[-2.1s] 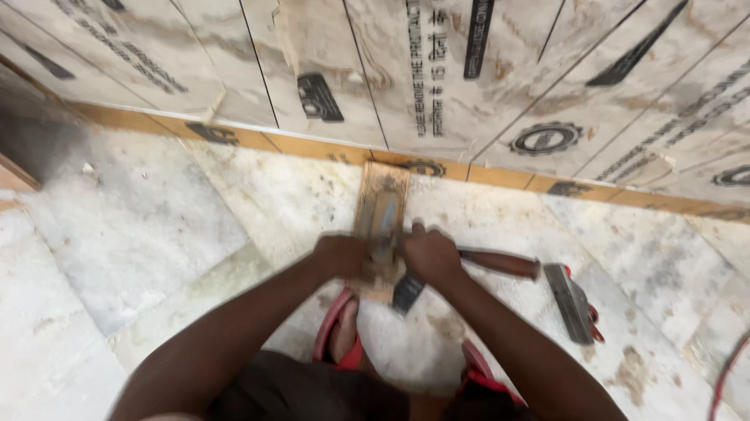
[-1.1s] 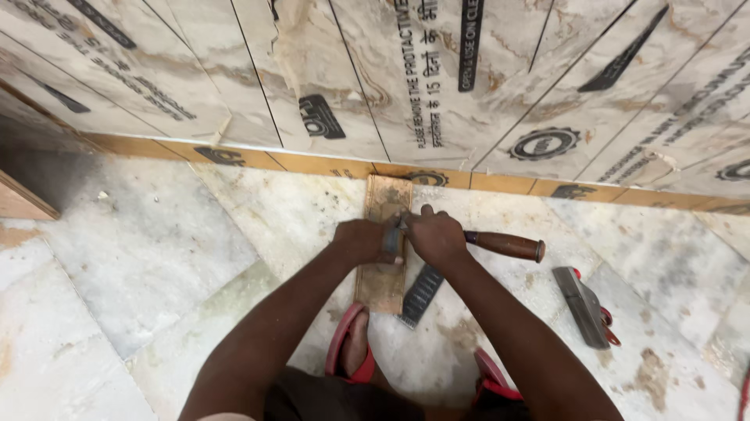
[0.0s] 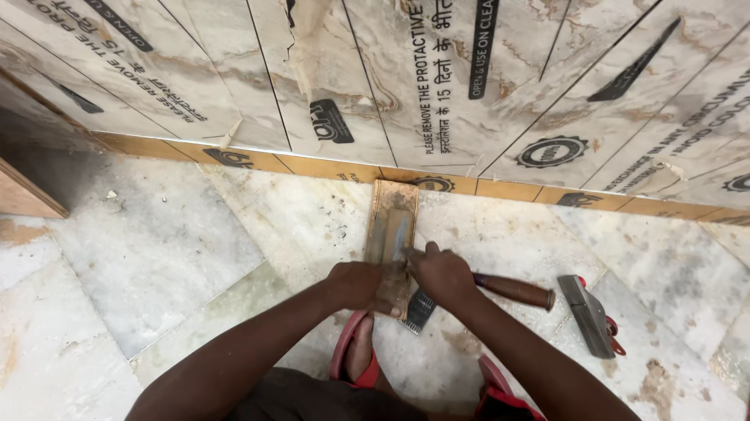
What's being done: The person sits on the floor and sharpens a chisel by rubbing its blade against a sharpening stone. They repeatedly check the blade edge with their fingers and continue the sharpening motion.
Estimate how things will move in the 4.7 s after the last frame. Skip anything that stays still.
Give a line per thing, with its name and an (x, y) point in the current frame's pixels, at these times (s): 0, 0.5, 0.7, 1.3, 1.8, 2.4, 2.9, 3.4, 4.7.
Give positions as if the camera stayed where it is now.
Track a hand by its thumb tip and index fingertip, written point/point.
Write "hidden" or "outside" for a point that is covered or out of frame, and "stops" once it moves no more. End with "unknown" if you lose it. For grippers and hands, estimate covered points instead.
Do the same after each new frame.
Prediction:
wide chisel with brown wooden handle: (469, 278) (469, 275) (470, 244) (470, 272) (468, 268) (465, 237) (465, 257) (470, 266) outside
left hand: (398, 312)/(402, 264) (397, 306)/(402, 263) (405, 279)/(403, 239) (405, 299)/(406, 252) (398, 298)/(401, 247) (405, 281)/(394, 247) (401, 286)/(400, 247) (402, 298)/(411, 260) (574, 362)/(574, 359)
right hand: (413, 266)/(408, 248) (415, 267)/(408, 249) (416, 235)/(416, 226) (416, 257)/(411, 241) (413, 260)/(411, 240) (416, 237)/(413, 225) (415, 247)/(416, 237) (416, 256)/(415, 244) (641, 376)/(551, 354)

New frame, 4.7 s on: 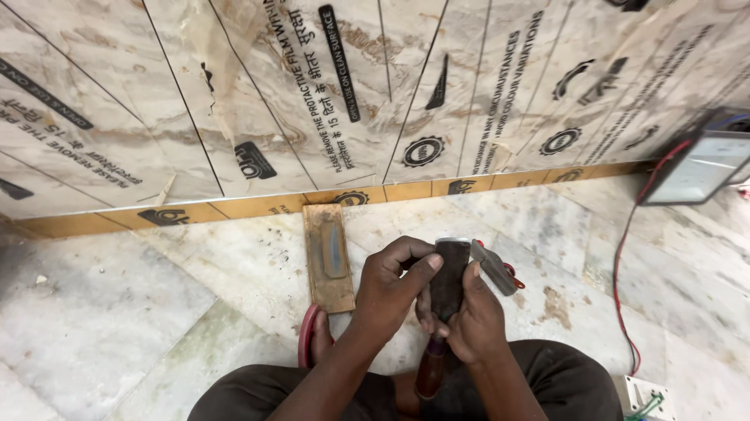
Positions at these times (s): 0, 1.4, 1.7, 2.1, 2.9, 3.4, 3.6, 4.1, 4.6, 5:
wide chisel with brown wooden handle: (443, 313) (594, 256) (569, 257) (539, 280) (449, 267) (399, 274) (374, 263) (357, 267) (403, 282) (421, 299)
left hand: (435, 259)/(439, 263) (410, 270)/(402, 251) (516, 330)/(499, 277) (483, 303)/(511, 326) (454, 291)/(443, 294) (417, 278)/(414, 282) (389, 259)/(390, 266) (366, 251)/(369, 250) (412, 274)/(421, 266) (428, 293)/(419, 296)
right hand: (481, 263)/(433, 272) (637, 259)/(578, 219) (598, 260)/(565, 226) (546, 276)/(529, 248) (445, 268)/(442, 267) (496, 285)/(504, 275) (498, 274)/(499, 269) (379, 292)/(379, 289) (388, 319)/(388, 317) (411, 309)/(410, 299)

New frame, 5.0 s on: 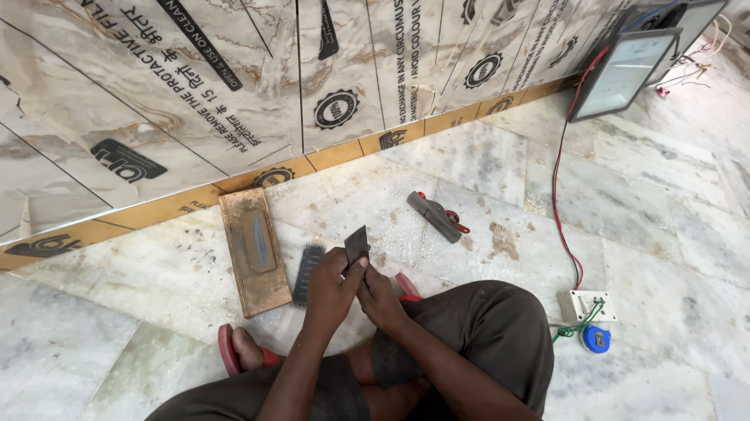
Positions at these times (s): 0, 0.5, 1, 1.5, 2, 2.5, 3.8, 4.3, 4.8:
wide chisel with brown wooden handle: (361, 267) (366, 271) (361, 273) (371, 266) (360, 272) (355, 272) (365, 403) (362, 381) (357, 294)
left hand: (363, 260)/(356, 265) (373, 267)/(368, 261) (375, 269)/(359, 265) (291, 298)/(247, 251) (295, 298)/(244, 263) (293, 288)/(238, 256) (333, 328)/(333, 317) (332, 307)/(330, 293) (249, 235)/(259, 237)
right hand: (355, 278)/(352, 268) (358, 280)/(356, 273) (354, 284)/(350, 279) (361, 266)/(353, 268) (348, 273)/(343, 276) (343, 275)/(337, 275) (378, 349)/(335, 349) (378, 326)/(333, 328) (368, 230)/(330, 244)

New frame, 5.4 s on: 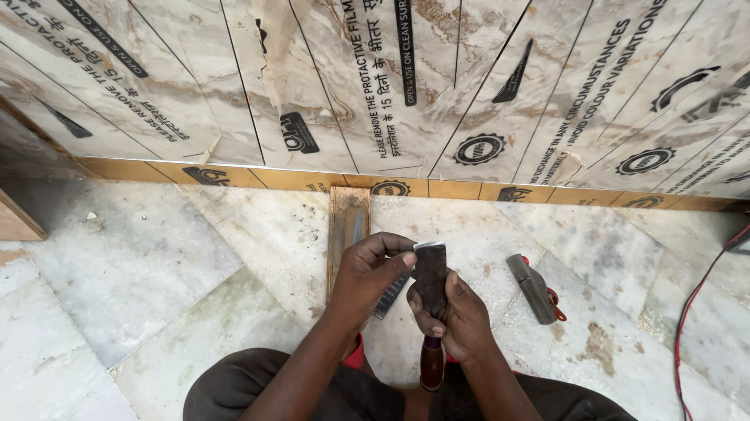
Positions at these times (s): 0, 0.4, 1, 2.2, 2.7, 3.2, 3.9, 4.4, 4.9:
wide chisel with brown wooden handle: (432, 316) (426, 318) (421, 318) (419, 253) (412, 247) (410, 232) (414, 259) (412, 242) (409, 230)
left hand: (412, 259)/(413, 251) (405, 263)/(407, 255) (396, 258)/(399, 260) (332, 275)/(339, 228) (338, 289)/(347, 241) (344, 264)/(348, 229) (347, 279)/(350, 252) (353, 268)/(352, 243) (356, 256)/(351, 225)
right hand: (458, 270)/(420, 273) (450, 274)/(413, 277) (441, 283)/(405, 277) (371, 265)/(362, 251) (364, 263)/(363, 252) (366, 236)/(365, 231) (372, 256)/(366, 247) (370, 242)/(366, 234) (369, 231)/(366, 225)

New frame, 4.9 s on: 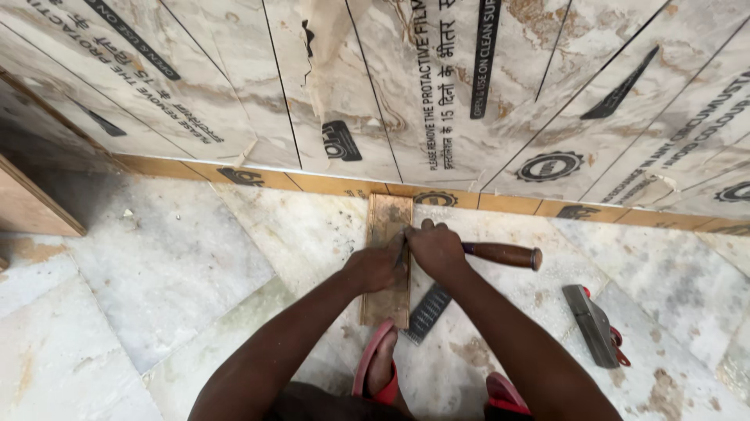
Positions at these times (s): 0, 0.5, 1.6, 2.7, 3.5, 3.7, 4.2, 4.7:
wide chisel with brown wooden handle: (462, 247) (463, 247) (464, 256) (531, 254) (658, 380) (684, 417) outside outside
left hand: (402, 274)/(396, 237) (402, 285)/(386, 277) (400, 288)/(389, 281) (430, 253)/(423, 238) (636, 347)/(672, 361) (652, 383)/(697, 396) (677, 420)/outside outside
right hand: (417, 245)/(413, 238) (417, 244)/(415, 236) (420, 258)/(414, 246) (458, 233)/(464, 204) outside outside outside outside

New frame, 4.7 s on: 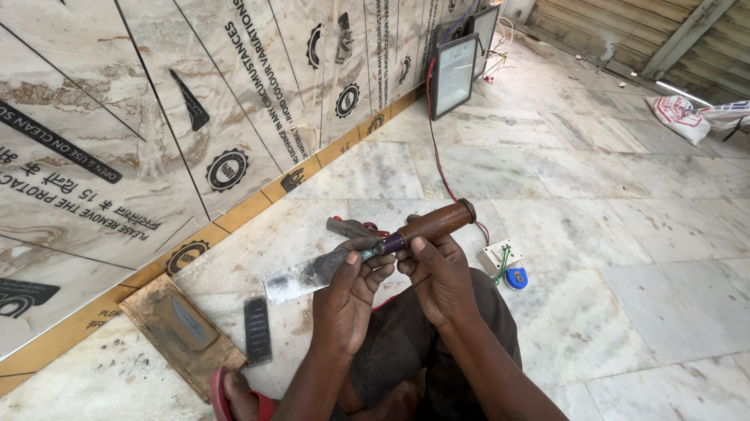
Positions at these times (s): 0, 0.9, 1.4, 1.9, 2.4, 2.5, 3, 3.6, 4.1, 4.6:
wide chisel with brown wooden handle: (371, 253) (364, 250) (365, 252) (364, 250) (356, 248) (352, 247) (290, 253) (244, 295) (241, 284) (236, 283)
left hand: (350, 253)/(371, 242) (345, 253)/(359, 243) (348, 254)/(361, 242) (345, 252)/(355, 237) (335, 249)/(348, 235) (333, 246)/(346, 234) (269, 251)/(287, 247) (227, 305)/(230, 306) (149, 367)/(155, 355) (163, 364)/(145, 327)
right hand: (419, 239)/(410, 222) (420, 231)/(405, 218) (421, 229)/(409, 219) (418, 231)/(404, 220) (459, 219)/(410, 214) (436, 224)/(403, 217) (321, 260)/(320, 250) (230, 316)/(196, 291) (214, 321)/(200, 309) (201, 333)/(194, 320)

